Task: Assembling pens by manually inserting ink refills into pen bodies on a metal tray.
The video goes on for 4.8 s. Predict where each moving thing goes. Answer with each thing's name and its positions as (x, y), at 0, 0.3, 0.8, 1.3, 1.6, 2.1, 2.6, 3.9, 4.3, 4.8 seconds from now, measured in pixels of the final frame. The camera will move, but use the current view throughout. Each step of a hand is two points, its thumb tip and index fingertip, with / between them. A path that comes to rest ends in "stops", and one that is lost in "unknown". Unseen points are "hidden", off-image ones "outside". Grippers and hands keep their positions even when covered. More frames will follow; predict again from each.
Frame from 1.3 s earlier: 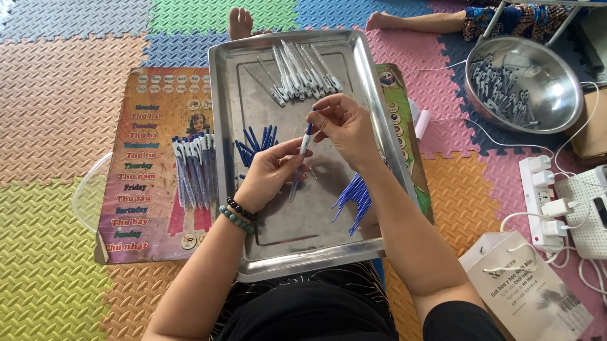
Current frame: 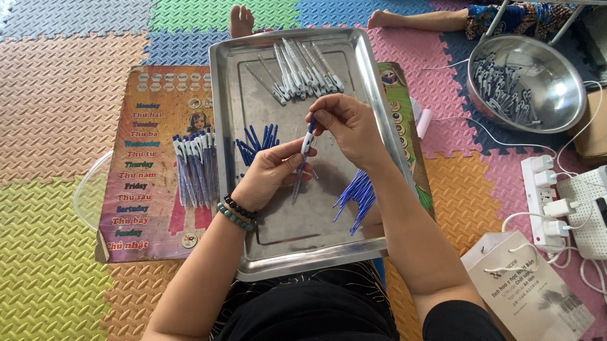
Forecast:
clear pen with white clip and blue top: (303, 158) (303, 156) (298, 149) (296, 147) (297, 145) (296, 143) (298, 143) (293, 146) (297, 145) (283, 139)
left hand: (299, 158)/(306, 138) (300, 159)/(304, 138) (296, 152)/(302, 130) (293, 150)/(299, 129) (293, 150)/(300, 130) (294, 148)/(296, 129) (295, 148)/(298, 129) (288, 146)/(299, 140) (292, 147)/(301, 140) (280, 142)/(286, 135)
right hand: (315, 111)/(311, 110) (316, 108)/(314, 106) (316, 110)/(316, 106) (313, 112)/(315, 109) (315, 109)/(321, 107) (321, 110)/(320, 107) (322, 108)/(320, 107) (311, 120)/(314, 133) (313, 116)/(318, 133) (317, 118)/(310, 115)

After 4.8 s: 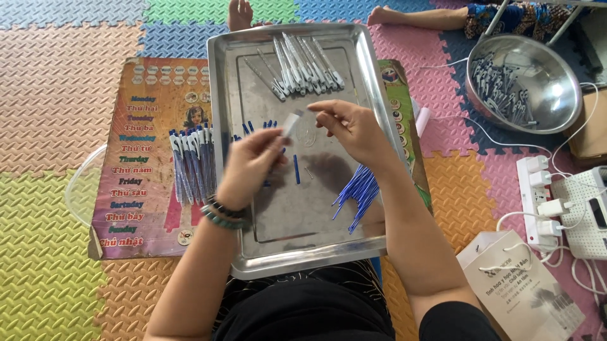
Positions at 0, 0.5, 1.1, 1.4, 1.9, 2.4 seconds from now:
clear pen with white clip and blue top: (283, 135) (200, 158) hidden hidden hidden hidden
empty clear pen barrel with white clip: (266, 81) (266, 81) (269, 81) (270, 88) (306, 156) (308, 161)
small metal spring: (311, 171) (311, 171) (311, 171) (318, 154) (331, 119) (320, 132)
left hand: (280, 139)/(286, 132) (204, 155)/(191, 140) (260, 85)/(269, 78) (257, 89)/(261, 86) (309, 162)/(307, 145) (311, 169)/(310, 147)
right hand: (318, 115)/(311, 111) (340, 147)/(340, 145) (346, 169)/(346, 164) (299, 170)/(310, 165) (332, 114)/(338, 108) (322, 133)/(326, 127)

